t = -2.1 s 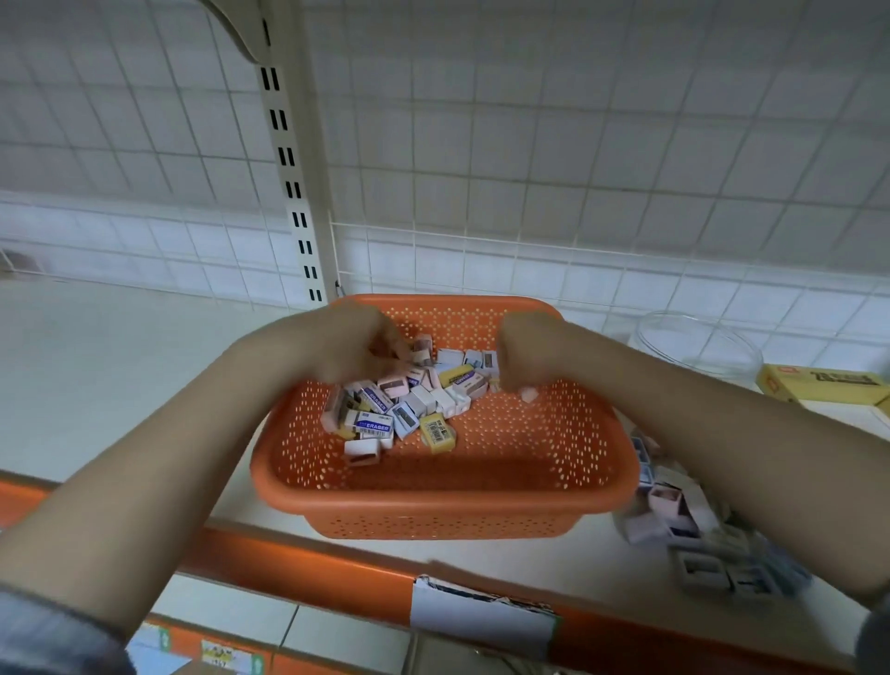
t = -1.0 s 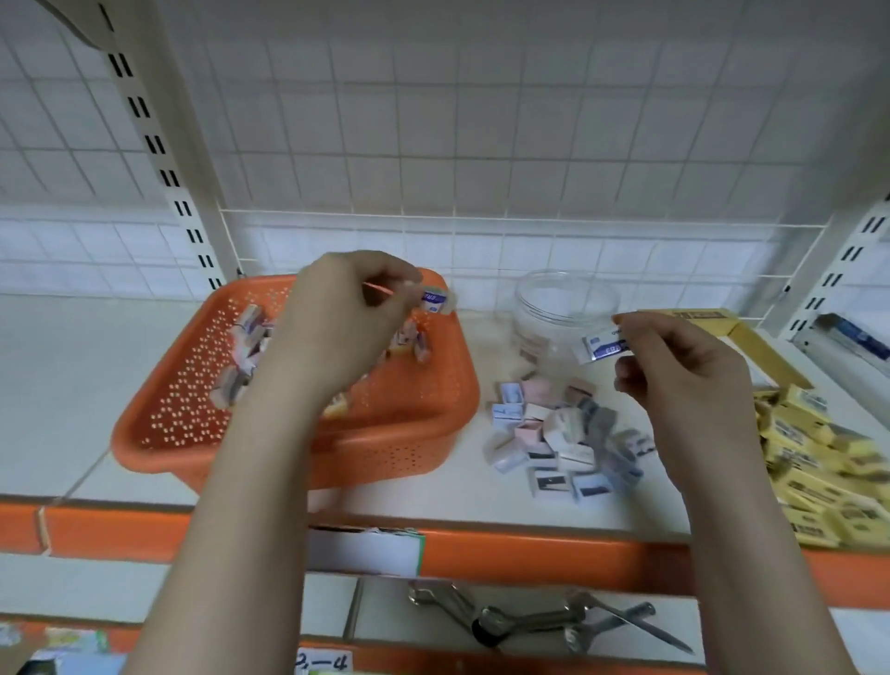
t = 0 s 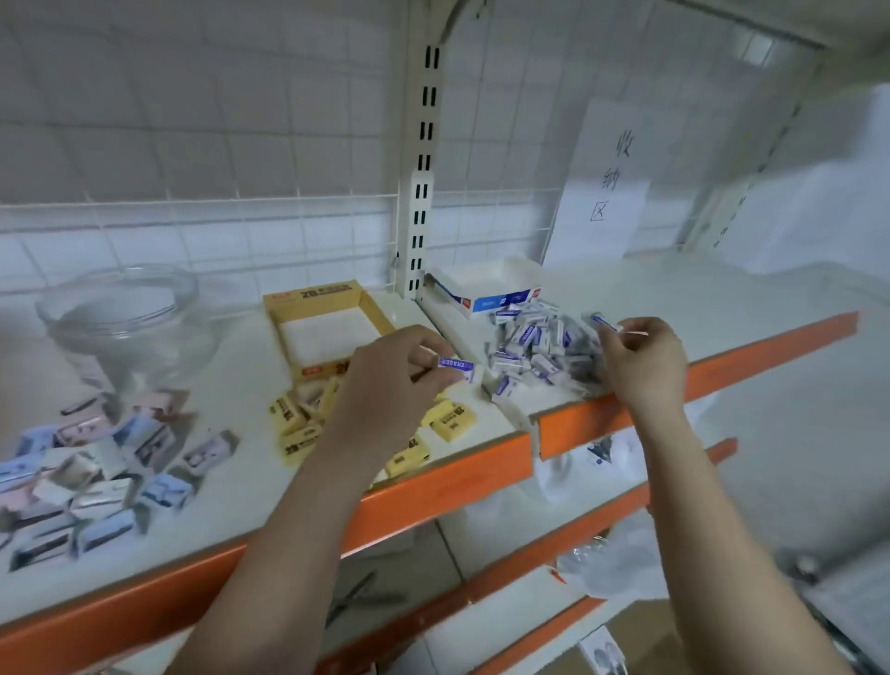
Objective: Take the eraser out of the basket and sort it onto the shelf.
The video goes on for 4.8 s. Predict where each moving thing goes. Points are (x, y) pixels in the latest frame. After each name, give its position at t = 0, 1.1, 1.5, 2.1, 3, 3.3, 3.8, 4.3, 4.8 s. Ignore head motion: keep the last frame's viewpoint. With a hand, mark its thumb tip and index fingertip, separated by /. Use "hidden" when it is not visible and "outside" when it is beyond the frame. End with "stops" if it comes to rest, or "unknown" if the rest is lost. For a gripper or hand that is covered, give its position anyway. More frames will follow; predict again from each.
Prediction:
white eraser in blue-striped sleeve: (604, 324) (572, 322) hidden hidden hidden hidden hidden hidden hidden
white eraser in blue-striped sleeve: (455, 366) (516, 385) (539, 386) (539, 386) hidden hidden hidden hidden hidden
left hand: (461, 364)/(459, 357) (530, 389)/(522, 361) (542, 362)/(553, 357) (542, 331)/(543, 318) outside outside outside outside outside
right hand: (608, 324)/(620, 326) (560, 321)/(565, 324) (599, 312)/(583, 299) (593, 327)/(576, 324) outside outside outside outside outside

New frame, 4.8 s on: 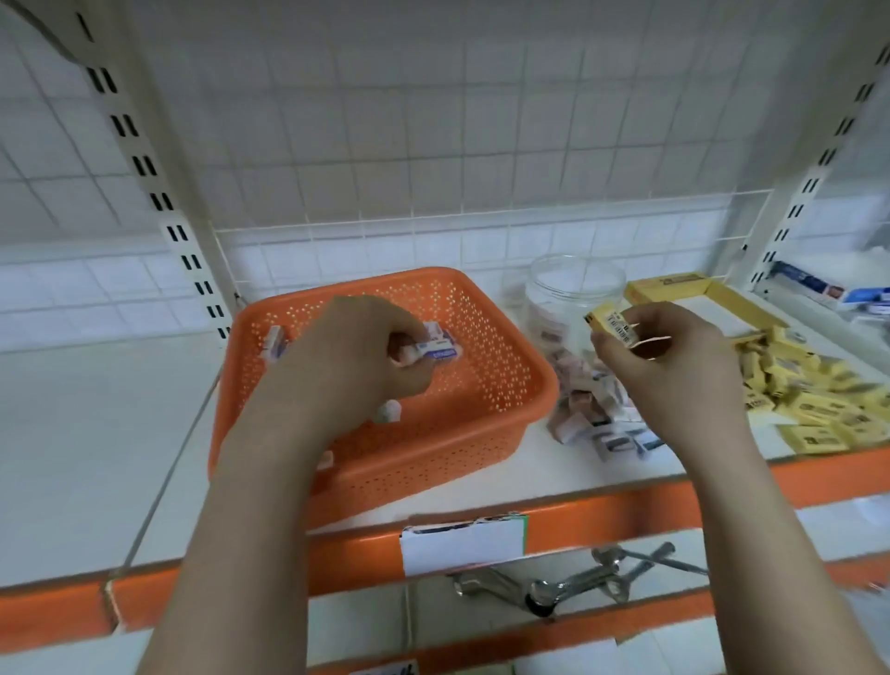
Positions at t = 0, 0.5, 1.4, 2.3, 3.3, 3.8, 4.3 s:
yellow 2B eraser: (612, 326) (856, 371) hidden hidden hidden hidden hidden
white eraser in blue-striped sleeve: (432, 351) (709, 360) outside hidden hidden hidden hidden
pale pink pencil sharpener: hidden hidden hidden hidden (309, 465) (444, 325) (564, 317)
pale blue pencil sharpener: (350, 406) (350, 406) (350, 406) (350, 406) (350, 406) (350, 406) (364, 386)
left hand: (429, 361)/(431, 341) (706, 361)/(698, 337) outside (762, 250)/(759, 265) (251, 377)/(275, 370) unknown
right hand: (596, 331)/(613, 327) (842, 369)/(852, 357) outside (887, 283)/(871, 264) (293, 471)/(312, 455) (433, 335)/(439, 328) (555, 326)/(570, 325)

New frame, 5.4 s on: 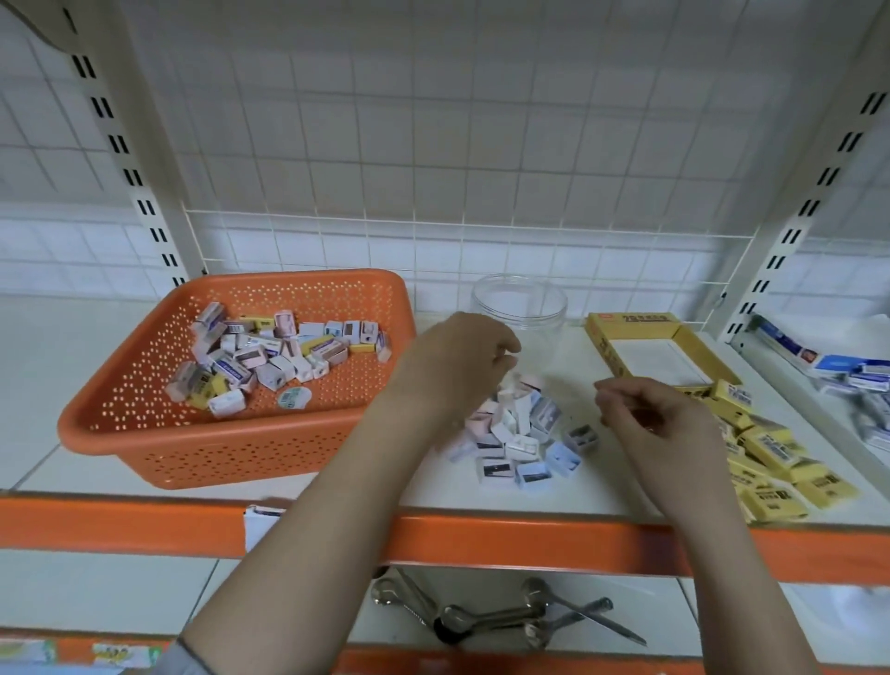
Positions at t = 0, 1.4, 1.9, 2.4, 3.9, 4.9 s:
white eraser in blue-striped sleeve: hidden (339, 285) (422, 295) (571, 329) outside hidden
white pencil sharpener: hidden hidden (280, 365) (428, 325) hidden hidden
left hand: (511, 348)/(520, 341) (261, 375)/(286, 354) (279, 363)/(297, 354) (431, 333)/(427, 319) (722, 472)/(701, 492) (399, 341)/(388, 361)
right hand: (601, 394)/(594, 387) (332, 290)/(350, 287) (411, 310)/(425, 306) (558, 343)/(576, 341) outside (460, 263)/(446, 266)

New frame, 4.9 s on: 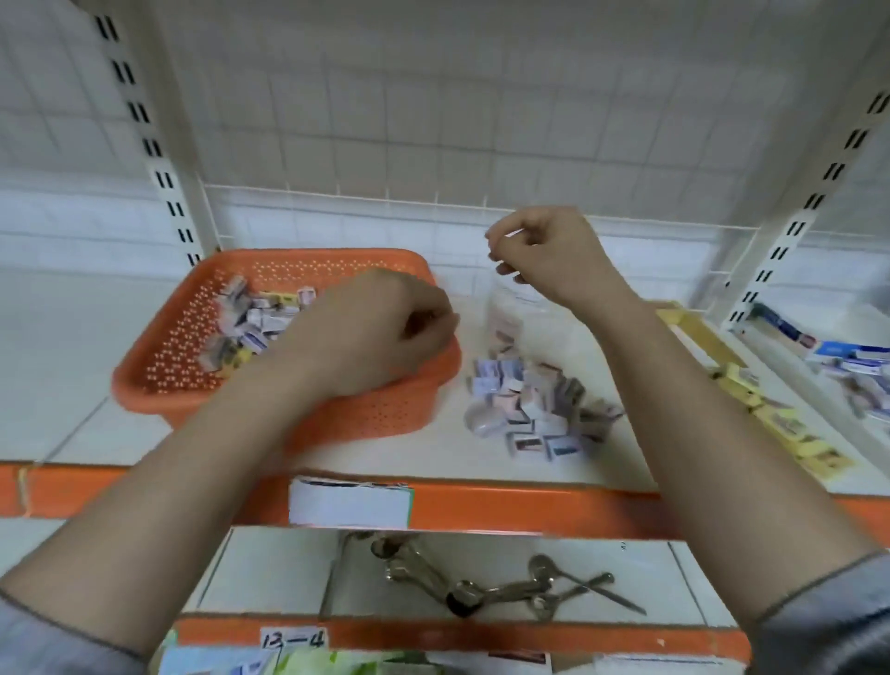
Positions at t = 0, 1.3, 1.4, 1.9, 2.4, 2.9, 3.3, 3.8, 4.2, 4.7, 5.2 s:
light blue pencil sharpener: hidden (399, 251) (417, 259) (490, 290) (582, 350) (597, 387) (597, 387) hidden hidden hidden hidden
light blue pencil sharpener: hidden (354, 309) (354, 309) (363, 295) (479, 277) (553, 391) (581, 388) hidden hidden hidden hidden
white eraser in blue-striped sleeve: (404, 329) (404, 329) (404, 329) (404, 329) (404, 329) (404, 329) (404, 329) (404, 329) (417, 317) (438, 298) (464, 273)
left hand: (457, 313)/(436, 336) (327, 296)/(335, 297) (346, 303)/(351, 296) (369, 293)/(373, 289) (473, 284)/(486, 267) (541, 403)/(554, 372) (533, 345)/(549, 332) (340, 295)/(342, 305) (292, 322)/(299, 326) (314, 336)/(331, 329) (332, 335)/(338, 326)
right hand: (499, 243)/(486, 245) (410, 247)/(405, 237) (427, 264)/(424, 244) (494, 306)/(499, 276) (573, 349)/(575, 361) (624, 380)/(620, 357) (621, 351)/(610, 339) (415, 270)/(406, 269) (396, 337)/(395, 315) (391, 306)/(391, 296) (475, 281)/(461, 263)

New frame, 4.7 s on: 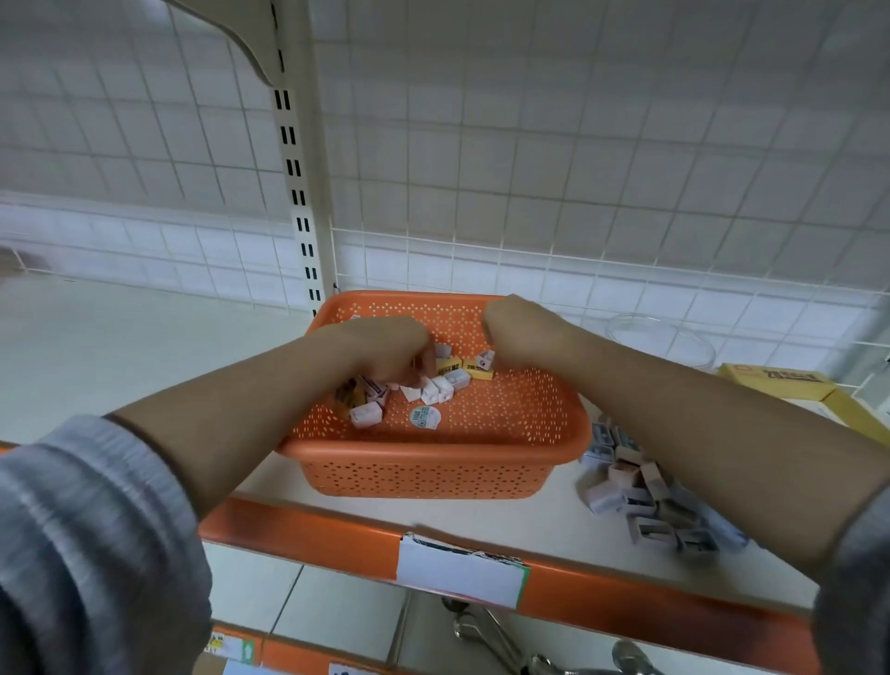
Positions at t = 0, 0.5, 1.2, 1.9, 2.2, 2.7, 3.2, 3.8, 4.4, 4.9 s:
white eraser in blue-striped sleeve: (554, 355) (593, 336) outside outside hidden hidden hidden hidden hidden hidden
pale pink pencil sharpener: hidden (439, 379) (705, 454) hidden hidden hidden hidden hidden hidden hidden
pale blue pencil sharpener: (485, 359) (485, 359) (485, 359) (485, 359) (485, 359) (485, 359) (485, 359) (485, 350) (485, 340) (569, 337)
left hand: (421, 380)/(436, 374) (438, 381)/(444, 372) (723, 462)/(719, 436) (817, 567)/(812, 574) (819, 558)/(805, 564) (792, 575)/(780, 587) (836, 585)/(801, 597) (497, 373)/(511, 375) (405, 372)/(421, 377) (433, 405)/(443, 382)
right hand: (498, 356)/(500, 347) (607, 346)/(595, 327) outside outside outside outside outside (531, 328)/(515, 327) (488, 338)/(479, 325) (563, 335)/(555, 333)

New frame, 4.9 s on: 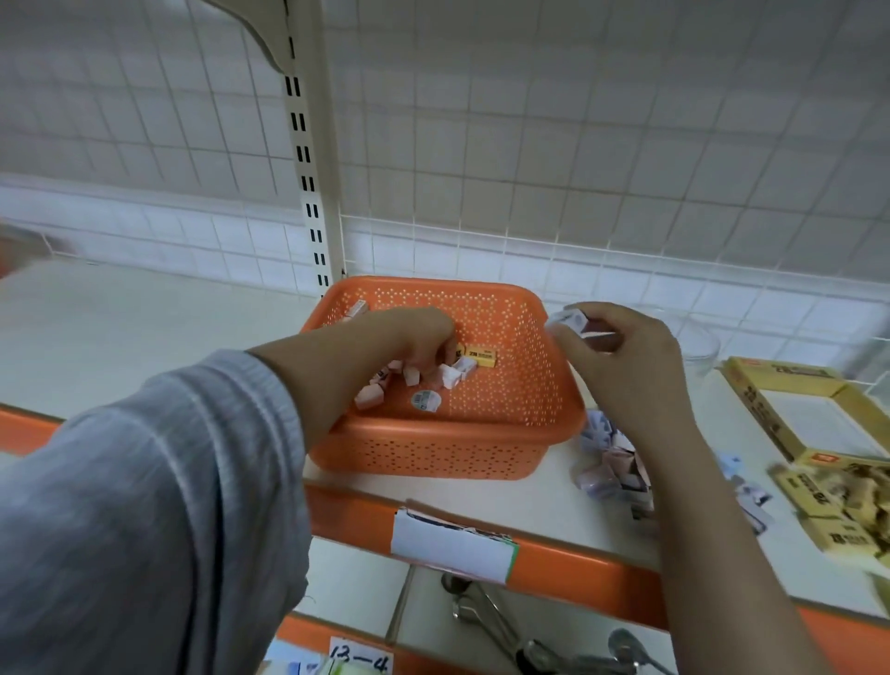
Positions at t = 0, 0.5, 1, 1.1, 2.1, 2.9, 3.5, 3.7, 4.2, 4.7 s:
pale blue pencil sharpener: (566, 322) (664, 365) (697, 424) hidden hidden hidden hidden hidden hidden hidden
white pencil sharpener: (449, 376) (497, 325) (652, 402) (657, 428) hidden hidden hidden hidden hidden hidden
yellow 2B eraser: (480, 356) (480, 356) (480, 356) (480, 356) (480, 356) (480, 356) (503, 287) (563, 272) (656, 347) (862, 398)
yellow 2B eraser: (448, 353) (448, 353) (448, 353) (448, 353) (448, 353) (448, 353) (448, 353) (471, 348) (542, 333) (643, 312)
left hand: (433, 389)/(445, 367) (500, 336)/(489, 319) (663, 412)/(645, 372) (679, 430)/(653, 385) (610, 393)/(622, 381) (378, 353)/(403, 351) (438, 342)/(440, 342) (454, 354)/(464, 345) (456, 349)/(461, 346) (649, 309)/(665, 292)
right hand: (560, 320)/(552, 318) (649, 366)/(661, 357) (692, 421)/(690, 429) (701, 427)/(704, 414) (657, 424)/(643, 391) (491, 357)/(486, 344) (504, 295)/(520, 290) (547, 286)/(562, 284) (644, 358)/(659, 351) (839, 405)/(855, 397)

